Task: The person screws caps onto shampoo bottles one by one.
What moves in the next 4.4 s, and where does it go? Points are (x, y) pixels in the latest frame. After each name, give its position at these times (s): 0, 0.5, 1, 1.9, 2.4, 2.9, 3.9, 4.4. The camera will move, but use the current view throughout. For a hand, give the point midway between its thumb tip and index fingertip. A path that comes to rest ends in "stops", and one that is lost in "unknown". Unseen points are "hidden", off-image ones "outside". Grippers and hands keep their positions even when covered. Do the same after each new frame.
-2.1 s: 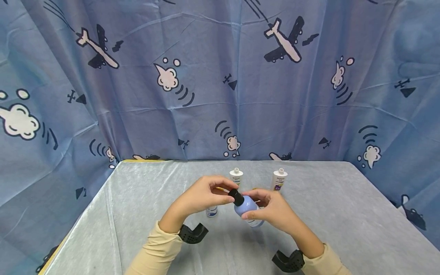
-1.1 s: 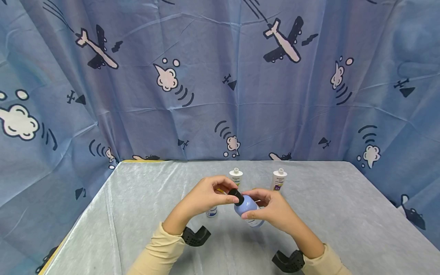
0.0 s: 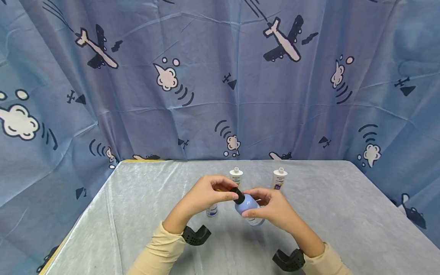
light blue shampoo bottle: (250, 209) (250, 208) (250, 205) (250, 208) (244, 200) (220, 173) (194, 179) (191, 183)
black screw cap: (238, 196) (238, 195) (240, 190) (240, 191) (237, 182) (214, 158) (190, 166) (188, 171)
left hand: (246, 192) (247, 192) (248, 189) (249, 189) (247, 179) (224, 155) (201, 164) (200, 169)

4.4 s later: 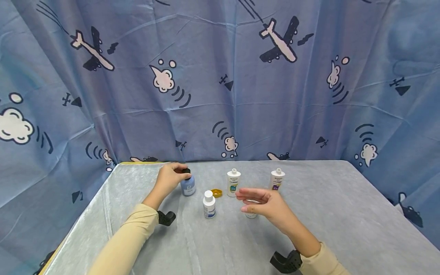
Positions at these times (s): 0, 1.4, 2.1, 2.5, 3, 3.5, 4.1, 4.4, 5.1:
white shampoo bottle with teal label: (233, 183) (233, 183) (234, 184) (234, 183) (239, 170) (243, 185) (253, 201) (251, 204) (251, 208)
gold oval cap: (217, 192) (217, 192) (217, 193) (216, 190) (215, 175) (216, 177) (223, 187) (225, 189) (228, 192)
left hand: (197, 170) (227, 187) (224, 193) (224, 190) (224, 174) (225, 177) (228, 187) (231, 188) (234, 190)
right hand: (248, 198) (248, 172) (242, 176) (241, 177) (244, 167) (248, 180) (251, 194) (249, 196) (246, 202)

